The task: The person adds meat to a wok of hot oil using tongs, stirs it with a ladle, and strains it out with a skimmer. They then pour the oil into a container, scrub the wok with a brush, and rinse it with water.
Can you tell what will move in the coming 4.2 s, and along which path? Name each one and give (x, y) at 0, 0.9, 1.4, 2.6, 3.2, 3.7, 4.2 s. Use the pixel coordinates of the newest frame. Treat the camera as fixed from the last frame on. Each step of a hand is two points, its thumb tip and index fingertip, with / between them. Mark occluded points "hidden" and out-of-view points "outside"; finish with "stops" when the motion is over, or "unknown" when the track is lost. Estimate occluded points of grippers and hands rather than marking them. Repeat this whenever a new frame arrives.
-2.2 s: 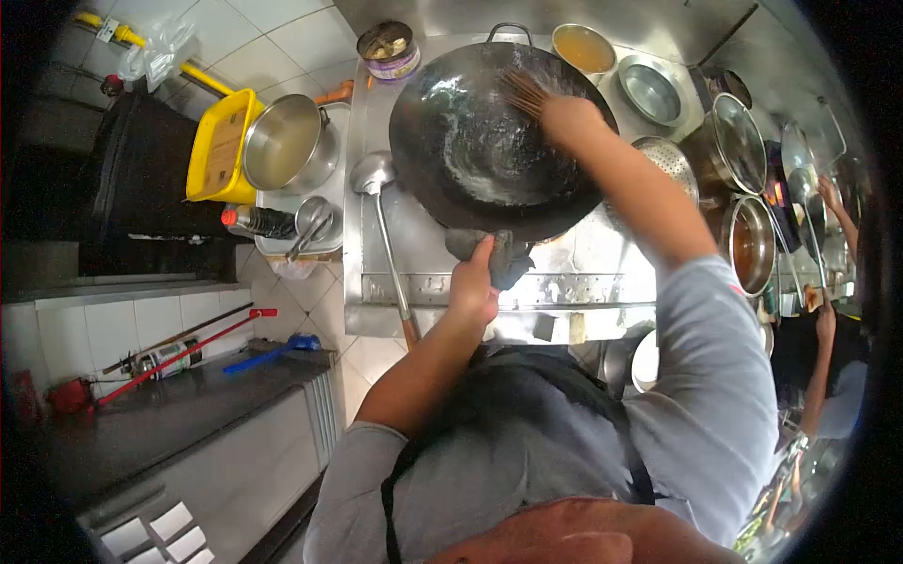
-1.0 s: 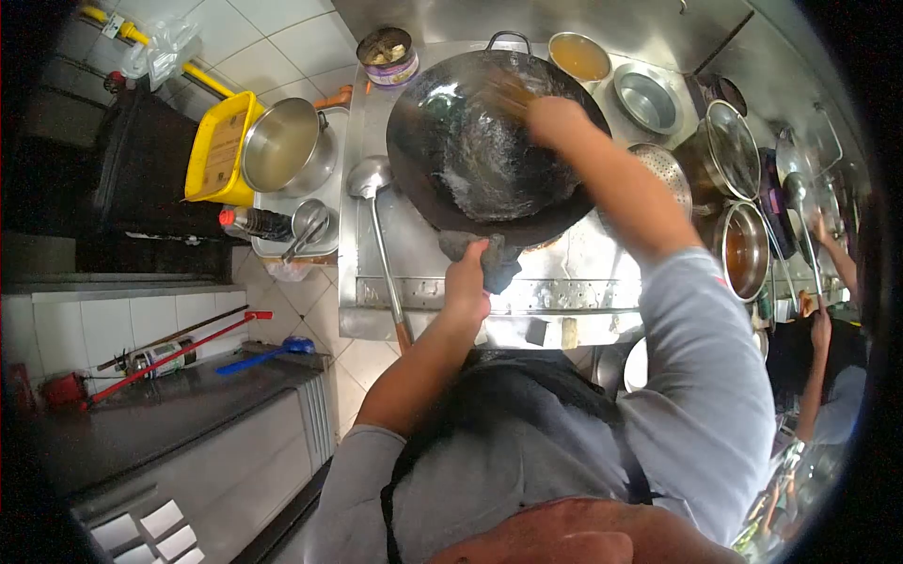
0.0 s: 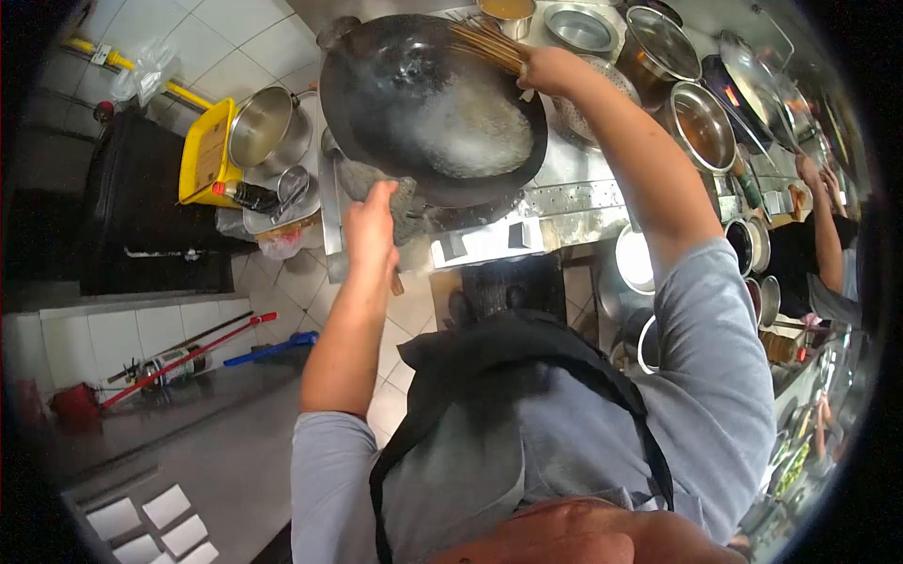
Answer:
black wok: (432, 110) (488, 82) (433, 111) (448, 79) stops
bamboo wok brush: (497, 51) (553, 71) outside (559, 198) (554, 177) stops
dark grey cloth: (387, 195) (499, 92) (390, 213) (366, 229) (312, 323) (354, 269) (390, 257)
long steel ladle with wooden handle: (333, 149) (333, 149) (333, 149) (333, 149) (341, 189) (537, 42) (597, 36)
left hand: (386, 182)/(394, 192) (519, 126)/(480, 125) (373, 193)/(386, 196) (382, 232)/(372, 230) (320, 320)/(314, 316) (361, 269)/(355, 261) (396, 256)/(388, 249)
right hand: (521, 84)/(515, 50) (571, 115)/(572, 86) (517, 22)/outside (555, 240)/(580, 208) (376, 258)/(389, 249) (544, 111)/(554, 108) (604, 47)/(606, 50)

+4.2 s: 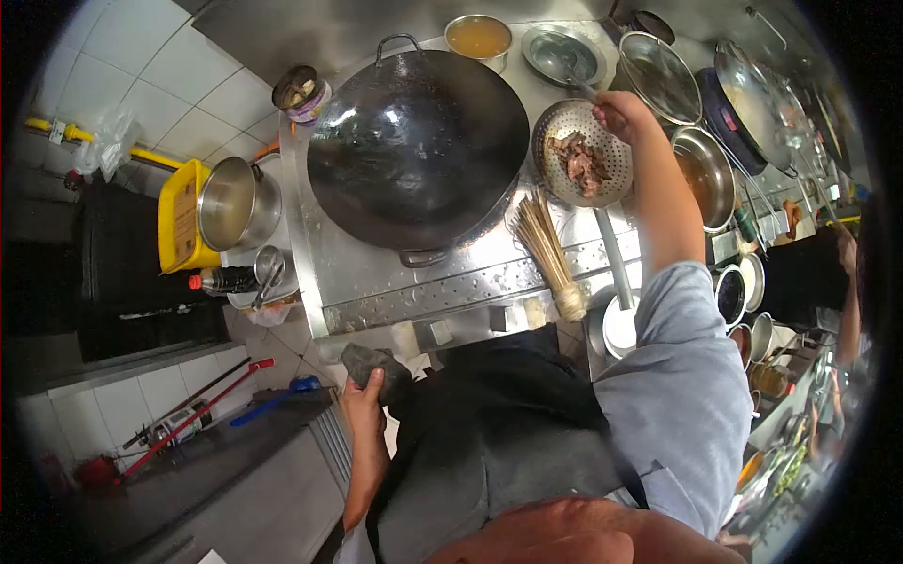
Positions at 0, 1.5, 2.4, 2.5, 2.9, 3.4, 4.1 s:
black wok: (418, 148) (411, 152) (403, 157) (403, 157) (403, 157) (403, 157) (396, 157)
bamboo wok brush: (549, 257) (549, 257) (549, 257) (549, 257) (549, 257) (542, 252) (402, 111)
dark grey cloth: (374, 369) (424, 262) (338, 405) (331, 419) (328, 397) (386, 355) (418, 273)
long steel ladle with wooden handle: (588, 90) (585, 193) (475, 155) (451, 162) (357, 307) (340, 285) (340, 285)
left hand: (380, 371)/(372, 359) (406, 247)/(425, 250) (331, 408)/(338, 391) (320, 420)/(330, 406) (319, 392)/(326, 382) (357, 341)/(380, 333) (398, 256)/(413, 253)
right hand: (595, 97)/(598, 102) (646, 256)/(643, 264) (504, 248)/(504, 205) (514, 289)/(503, 238) (421, 380)/(402, 349) (552, 302)/(572, 275) (433, 135)/(435, 130)

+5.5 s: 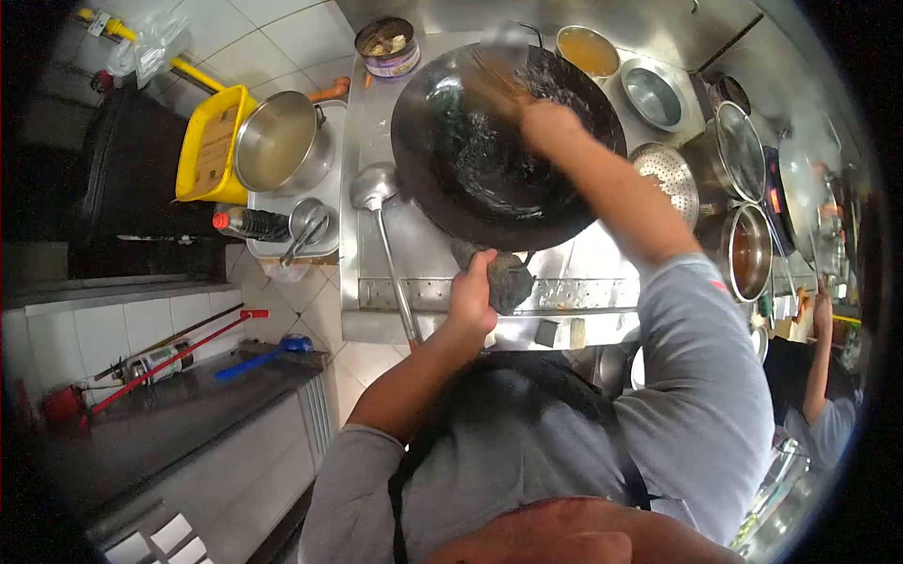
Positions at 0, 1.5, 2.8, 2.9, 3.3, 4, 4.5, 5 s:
black wok: (506, 145) (506, 143) (494, 201) (496, 198) (565, 177) (505, 188) (506, 146) (509, 147)
bamboo wok brush: (502, 89) (468, 186) (608, 193) (599, 184) (638, 184) (732, 107) (503, 98) (457, 157)
dark grey cloth: (502, 278) (502, 277) (456, 354) (466, 367) (606, 325) (461, 328) (509, 280) (503, 280)
left hand: (492, 252)/(503, 253) (492, 250)/(503, 249) (458, 339)/(462, 333) (465, 351)/(469, 346) (624, 358)/(564, 345) (444, 298)/(451, 293) (503, 257)/(508, 260) (471, 249)/(502, 250)
right hand: (532, 123)/(535, 121) (519, 231)/(503, 196) (615, 232)/(621, 182) (611, 217)/(614, 172) (635, 226)/(641, 179) (693, 101)/(740, 66) (533, 146)/(529, 108) (495, 206)/(493, 177)

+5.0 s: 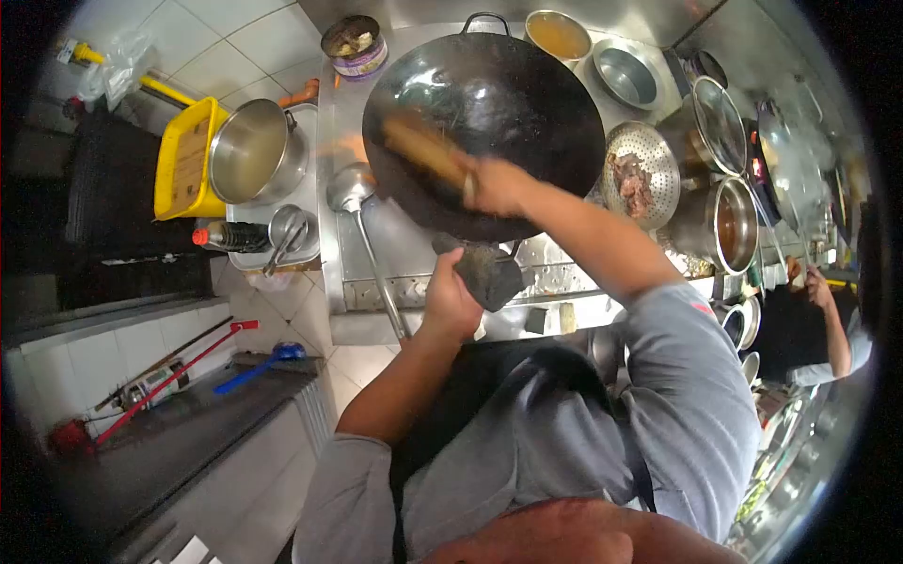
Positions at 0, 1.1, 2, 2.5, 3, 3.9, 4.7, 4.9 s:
bamboo wok brush: (430, 152) (432, 176) (509, 78) (506, 76) (507, 79) (570, 95) (581, 263) (587, 275)
dark grey cloth: (487, 272) (487, 276) (489, 276) (485, 274) (481, 274) (419, 433) (376, 336) (374, 337)
left hand: (452, 244)/(484, 242) (472, 250)/(485, 259) (476, 254)/(485, 255) (468, 250)/(486, 251) (477, 263)/(475, 253) (421, 433)/(417, 421) (384, 334)/(359, 321) (369, 343)/(341, 329)
right hand: (473, 198)/(469, 169) (497, 218)/(462, 169) (511, 111)/(525, 85) (511, 126)/(527, 93) (499, 134)/(511, 97) (591, 138)/(596, 100) (580, 319)/(602, 298) (494, 363)/(498, 352)

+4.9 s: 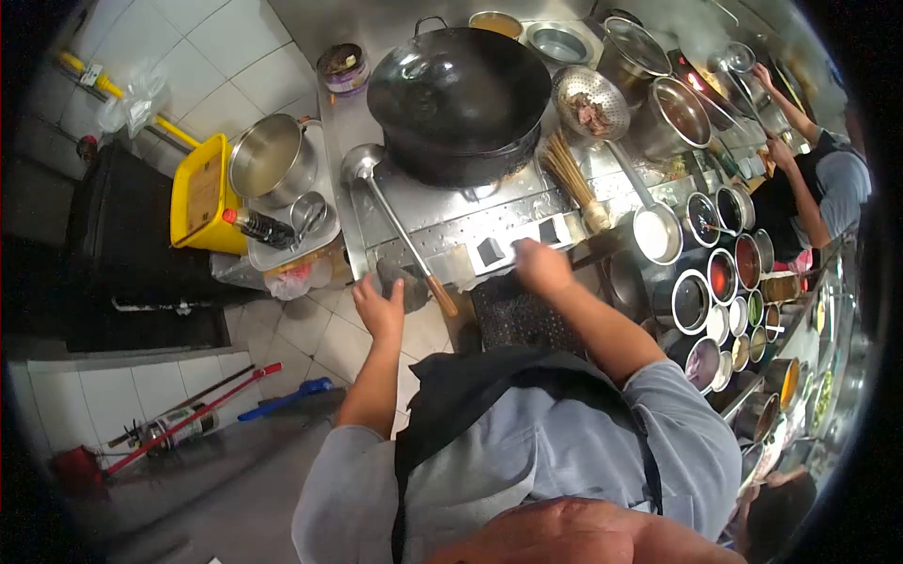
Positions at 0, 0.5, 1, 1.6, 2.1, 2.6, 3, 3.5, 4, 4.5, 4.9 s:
long steel ladle with wooden handle: (397, 226) (393, 222) (419, 237) (419, 237) (419, 237) (393, 221) (392, 196) (716, 143) (722, 141) (749, 161) (764, 166)
left hand: (399, 283)/(369, 275) (394, 320)/(380, 307) (500, 330)/(503, 326) (652, 411)/(654, 407) (520, 373)/(518, 364) (395, 362)/(393, 355) (409, 327)/(409, 321) (493, 286)/(489, 280) (564, 280)/(558, 274) (579, 274)/(572, 268) (581, 271)/(574, 265)
right hand: (520, 261)/(521, 252) (434, 294)/(441, 272) (576, 347)/(573, 336) (639, 469)/(631, 466) (557, 336)/(550, 317) (429, 307)/(441, 304) (444, 266)/(453, 260) (685, 233)/(692, 224) (725, 153)/(730, 158) (751, 191)/(750, 198) (761, 206)/(761, 211)

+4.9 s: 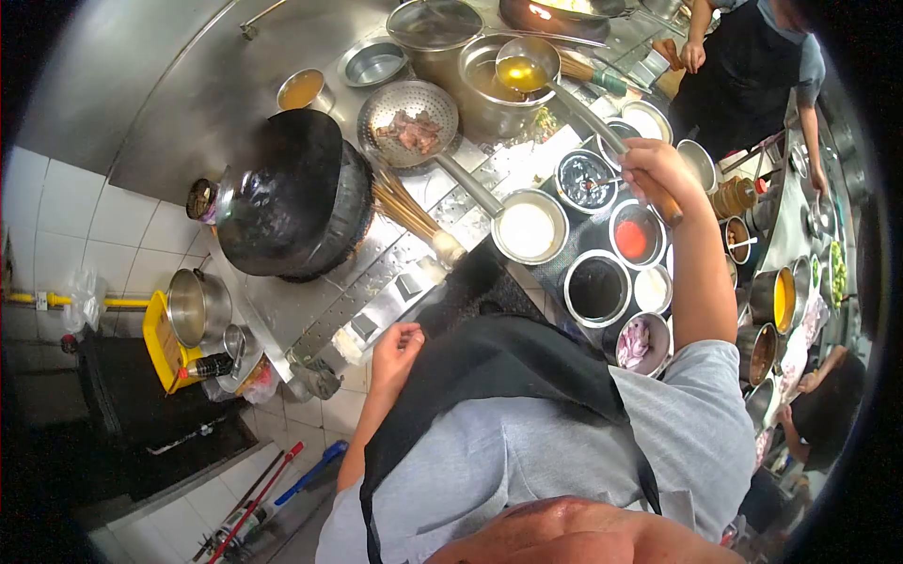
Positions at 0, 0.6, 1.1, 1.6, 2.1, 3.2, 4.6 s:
long steel ladle with wooden handle: (584, 116) (537, 116) (299, 212) (282, 192) (244, 242) (254, 240) (289, 191)
left hand: (420, 336)/(416, 327) (417, 338)/(414, 331) (352, 367)/(350, 360) (372, 434)/(370, 436) (356, 428)/(359, 429) (356, 433)/(359, 435) (377, 434)/(376, 427)
right hand: (624, 160)/(628, 165) (619, 164)/(619, 172) (378, 225)/(378, 219) (345, 220)/(337, 193) (277, 255)/(280, 257) (283, 262)/(284, 257) (381, 222)/(357, 187)

